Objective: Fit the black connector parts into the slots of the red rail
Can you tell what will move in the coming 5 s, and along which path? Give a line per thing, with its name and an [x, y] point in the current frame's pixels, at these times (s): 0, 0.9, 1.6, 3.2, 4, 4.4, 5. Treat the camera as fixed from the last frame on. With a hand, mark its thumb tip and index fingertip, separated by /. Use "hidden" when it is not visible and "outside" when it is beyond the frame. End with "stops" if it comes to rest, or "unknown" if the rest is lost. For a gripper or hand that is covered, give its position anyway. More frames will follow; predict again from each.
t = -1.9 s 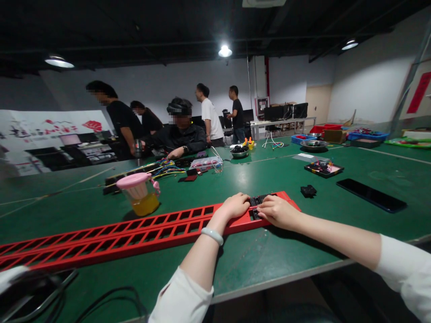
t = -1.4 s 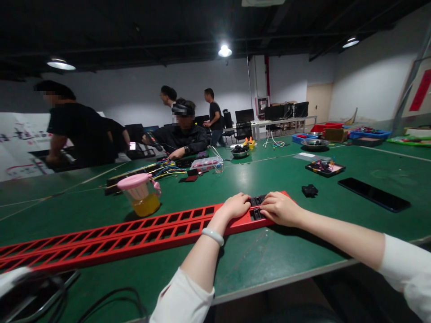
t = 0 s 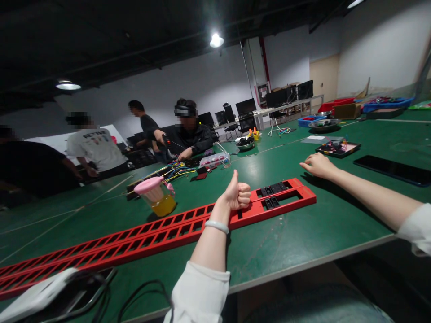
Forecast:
left hand: [237, 171]/[239, 191] [255, 181]/[249, 191] [242, 171]/[237, 183] [244, 177]/[235, 168] [244, 179]/[231, 172] [247, 185]/[234, 174] [247, 188]/[247, 175]

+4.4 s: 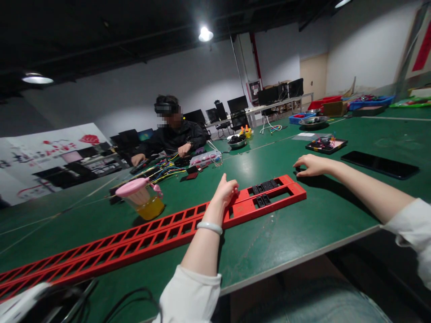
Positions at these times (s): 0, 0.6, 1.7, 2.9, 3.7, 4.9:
left hand: [239, 184]/[225, 174] [239, 188]/[239, 174] [237, 189]/[240, 179] [237, 189]/[240, 179] [236, 189]/[240, 179] [236, 190]/[238, 175]

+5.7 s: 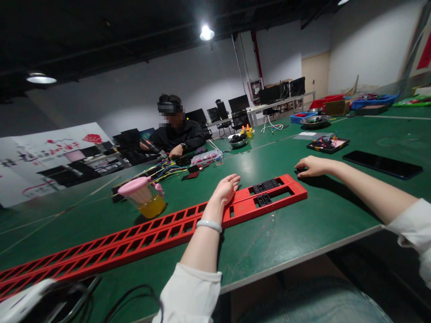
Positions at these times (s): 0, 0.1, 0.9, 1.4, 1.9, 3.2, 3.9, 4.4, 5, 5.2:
black connector part: [300, 170] [300, 169] [299, 170] [299, 170] [300, 170] [300, 170] [279, 171] [273, 192] stops
right hand: [300, 177]/[294, 171] [300, 177]/[294, 171] [300, 177]/[293, 169] [300, 176]/[293, 170] [300, 176]/[293, 170] [300, 177]/[294, 169] [281, 178]/[275, 165] [278, 203]/[266, 189] [277, 204]/[266, 194] [277, 205]/[267, 194]

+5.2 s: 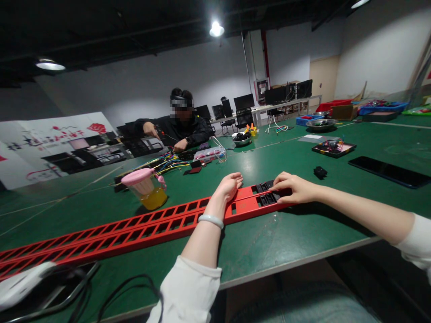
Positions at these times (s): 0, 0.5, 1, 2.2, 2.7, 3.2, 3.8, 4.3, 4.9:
left hand: [240, 186]/[243, 172] [240, 186]/[243, 173] [240, 187]/[243, 173] [239, 188]/[244, 175] [240, 178]/[243, 174] [229, 163]/[230, 183] [225, 165]/[245, 171] [226, 165]/[242, 168] [227, 164]/[234, 166]
right hand: [280, 205]/[270, 193] [280, 204]/[270, 191] [280, 205]/[273, 195] [301, 169]/[301, 168] [316, 176]/[309, 168] [322, 178]/[309, 169] [331, 178]/[310, 171] [333, 175]/[313, 173] [326, 170]/[311, 166]

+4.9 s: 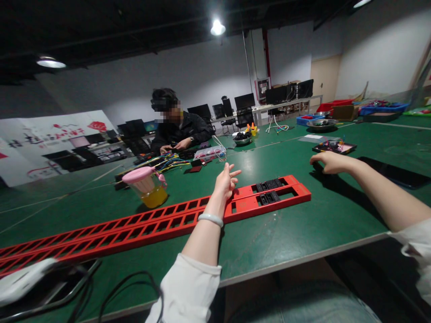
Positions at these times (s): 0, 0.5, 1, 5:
black connector part: [318, 166] [282, 185] [281, 193] [277, 181]
left hand: [228, 163]/[234, 165] [231, 164]/[237, 166] [233, 165]/[238, 167] [238, 170]/[240, 170]
right hand: [326, 170]/[311, 165] [285, 192]/[274, 179] [287, 200]/[280, 191] [331, 162]/[328, 151]

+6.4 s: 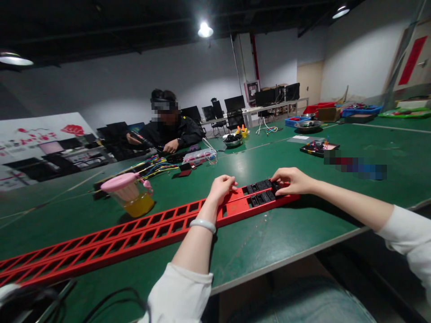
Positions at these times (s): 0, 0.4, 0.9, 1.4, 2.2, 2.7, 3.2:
right hand: [278, 196]/[273, 183] [279, 201]/[271, 191] [278, 202]/[271, 193] [278, 203]/[270, 193] [269, 183]/[270, 183] [244, 195]/[253, 190] [245, 191]/[254, 186]

